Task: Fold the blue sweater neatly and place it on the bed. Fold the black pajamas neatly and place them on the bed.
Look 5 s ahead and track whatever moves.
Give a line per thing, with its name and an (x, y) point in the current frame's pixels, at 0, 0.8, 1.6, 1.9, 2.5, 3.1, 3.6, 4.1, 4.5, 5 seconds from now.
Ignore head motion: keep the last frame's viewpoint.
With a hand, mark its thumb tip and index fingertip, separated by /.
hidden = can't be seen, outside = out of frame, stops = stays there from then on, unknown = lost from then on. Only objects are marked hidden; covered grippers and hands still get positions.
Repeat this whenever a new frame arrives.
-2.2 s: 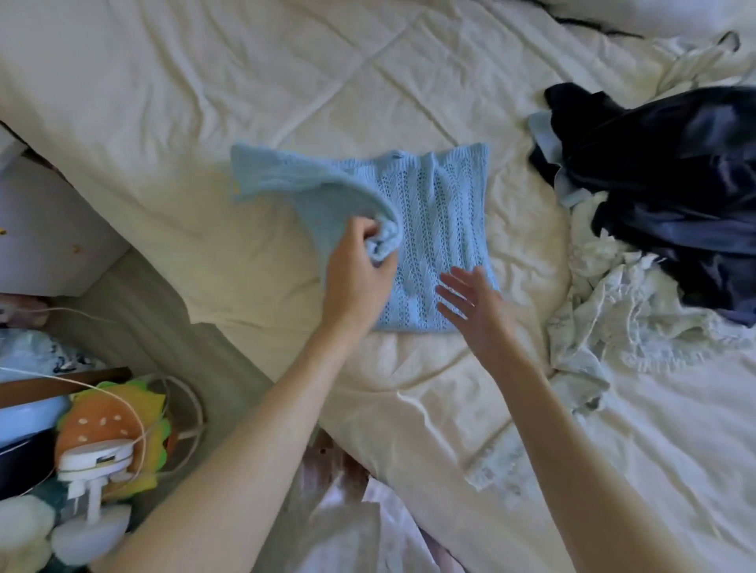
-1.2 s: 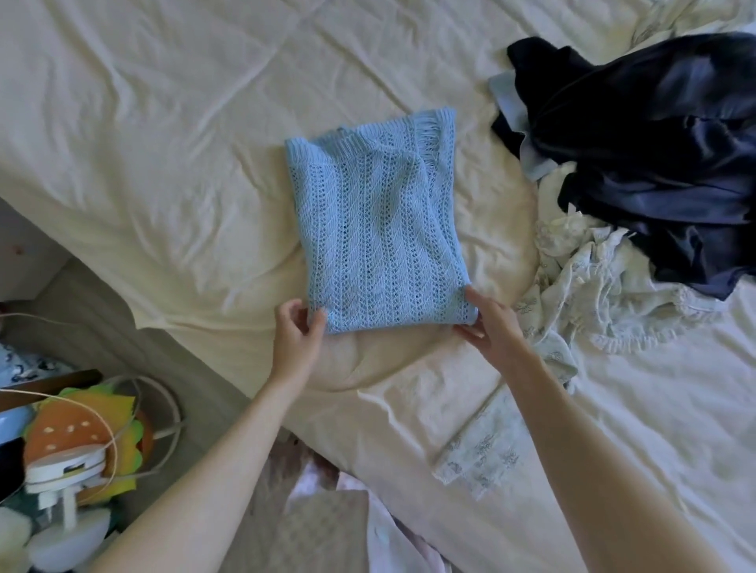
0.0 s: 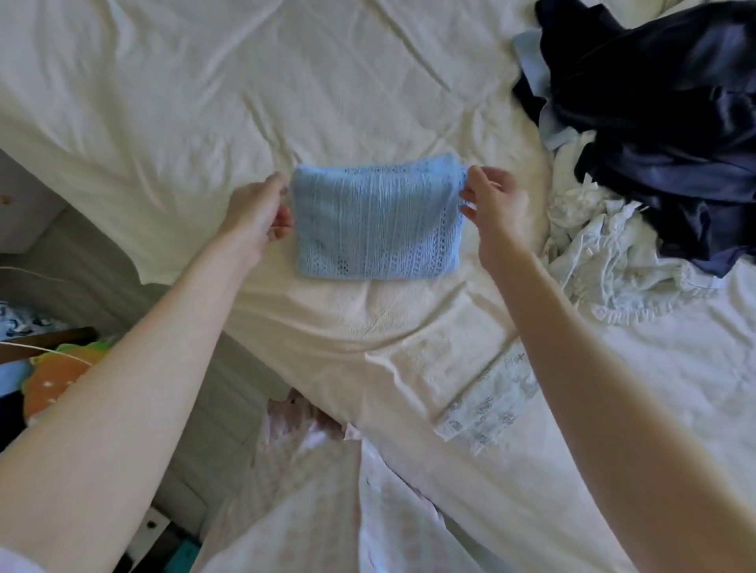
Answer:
light blue knit sweater: (377, 221) (379, 230) (407, 356) (472, 425) (687, 513) outside outside outside stops
left hand: (284, 177)/(291, 191) (312, 225)/(312, 228) (319, 365)/(325, 364) (436, 441)/(441, 435) outside outside outside outside (698, 384)/(711, 349) (723, 201)/(750, 161)
right hand: (471, 168)/(467, 173) (433, 227)/(434, 240) (503, 429)/(493, 430) outside outside outside outside outside outside (664, 360)/(697, 313)

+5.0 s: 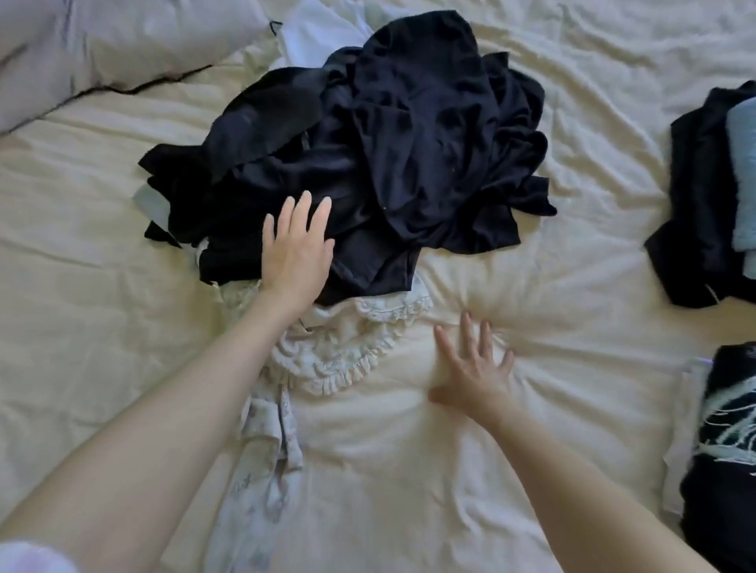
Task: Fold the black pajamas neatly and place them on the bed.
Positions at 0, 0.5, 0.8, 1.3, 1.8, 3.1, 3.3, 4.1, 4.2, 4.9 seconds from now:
black satin pajama shirt with paw prints: (313, 177) (299, 194) (288, 252) (238, 392) (80, 531) (114, 426) (97, 430) outside outside outside
left hand: (326, 236)/(318, 194) (332, 312)/(333, 308) (311, 452)/(314, 445) outside outside outside outside outside outside outside
right hand: (431, 389)/(438, 321) (427, 378)/(438, 314) (421, 387)/(433, 360) outside outside (109, 484)/(140, 455) (66, 483)/(89, 461) outside outside unknown

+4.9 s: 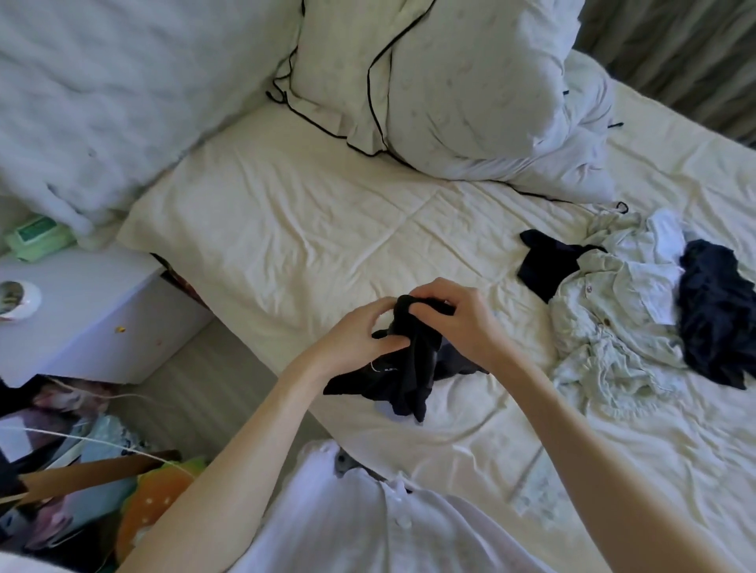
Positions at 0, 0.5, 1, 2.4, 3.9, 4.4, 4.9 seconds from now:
black satin pajama shirt with paw prints: (413, 360) (417, 351) (437, 359) (468, 208) (442, 343) (544, 469) (524, 441)
left hand: (409, 336)/(419, 304) (413, 385)/(424, 380) (454, 307)/(465, 284) (445, 43)/(450, 34) (319, 289)/(325, 285) (390, 488)/(418, 547) (362, 204)/(384, 252)
right hand: (409, 303)/(402, 301) (477, 336)/(463, 330) (524, 314)/(519, 296) outside (634, 292)/(633, 310) outside outside

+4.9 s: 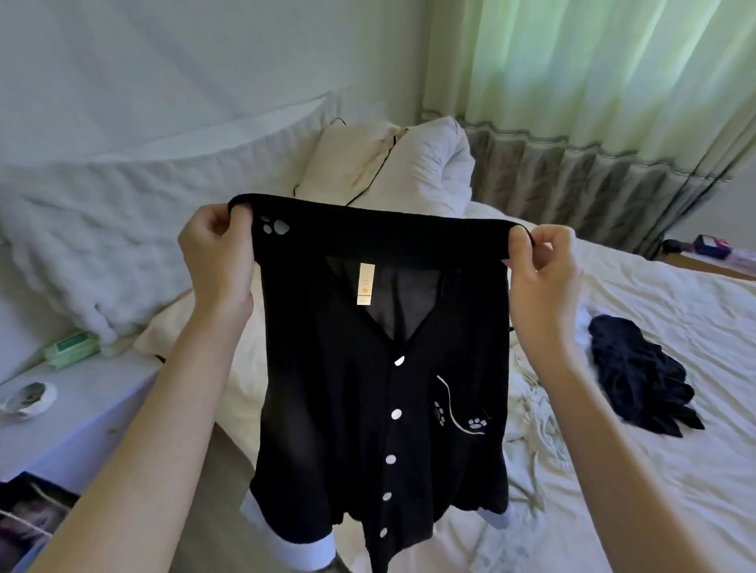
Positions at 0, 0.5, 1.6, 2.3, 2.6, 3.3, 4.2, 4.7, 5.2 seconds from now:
black satin pajama shirt with paw prints: (387, 384) (354, 389) (341, 382) (325, 366) (335, 380) (334, 385) (340, 392) (337, 390) (328, 388)
left hand: (246, 208)/(250, 217) (297, 285)/(300, 286) (241, 353)/(242, 354) (220, 368)/(216, 370) (260, 425)/(259, 424) (314, 483)/(317, 475) (324, 472)/(323, 474) (291, 491)/(291, 495) (240, 496)/(243, 494)
right hand: (516, 225)/(521, 242) (380, 282)/(381, 284) (312, 306)/(312, 307) (314, 385)/(318, 372) (331, 409)/(335, 396) (383, 478)/(385, 462) (341, 455)/(350, 455) (350, 455)/(350, 458) (352, 471)/(355, 450)

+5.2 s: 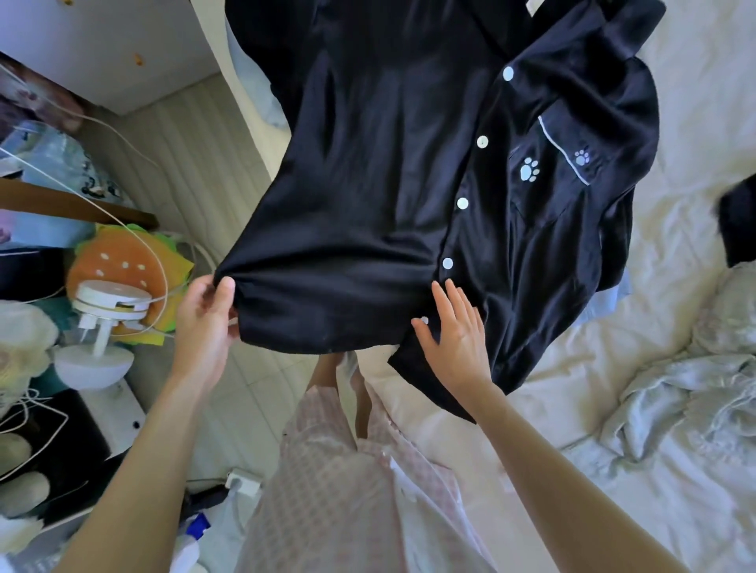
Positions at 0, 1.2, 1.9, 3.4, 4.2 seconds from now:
black satin pajama shirt with paw prints: (455, 171) (456, 190) (465, 193) (457, 261) (432, 281)
left hand: (230, 277)/(235, 280) (226, 284)/(227, 287) (231, 280)/(221, 284) (200, 366)/(208, 352) (185, 412)/(179, 392)
right hand: (418, 316)/(436, 281) (564, 380)/(558, 384) (672, 368)/(653, 363) (606, 460)/(601, 460) (510, 528)/(524, 530)

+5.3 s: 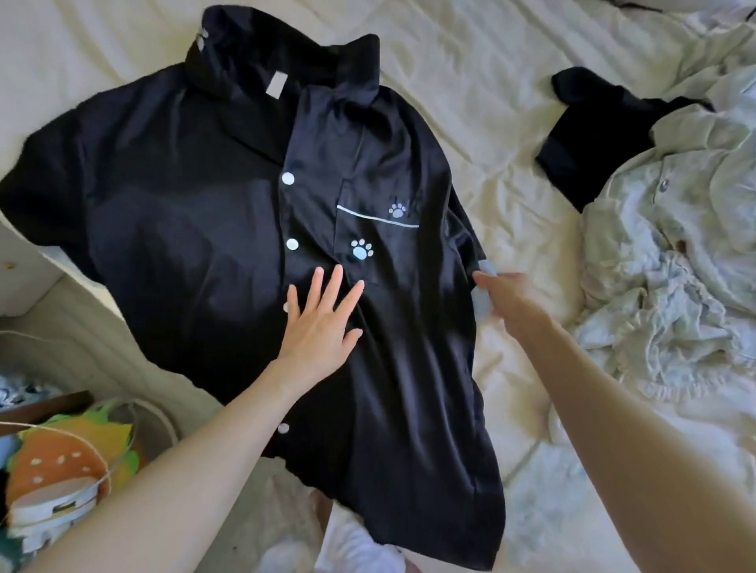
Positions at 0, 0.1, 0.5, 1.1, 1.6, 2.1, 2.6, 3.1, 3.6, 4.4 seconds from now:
black satin pajama shirt with paw prints: (301, 278) (300, 274) (304, 268) (306, 274) (323, 264) (309, 275) (313, 275) (302, 277) stops
left hand: (359, 324)/(357, 273) (367, 313)/(365, 262) (415, 292)/(415, 229) (448, 372)/(452, 299) (382, 255)/(397, 243) (392, 158)/(382, 142) (446, 113)/(442, 110) (412, 171)/(389, 165) (383, 245)/(386, 209) (223, 232)/(210, 187)
right hand: (473, 270)/(479, 280) (492, 252)/(499, 260) (623, 164)/(612, 184) (567, 246)/(567, 242) (552, 198)/(540, 188) (466, 282)/(458, 306) (489, 266)/(491, 270) (459, 273)/(469, 277) (442, 278)/(450, 255) (302, 234)/(315, 195)

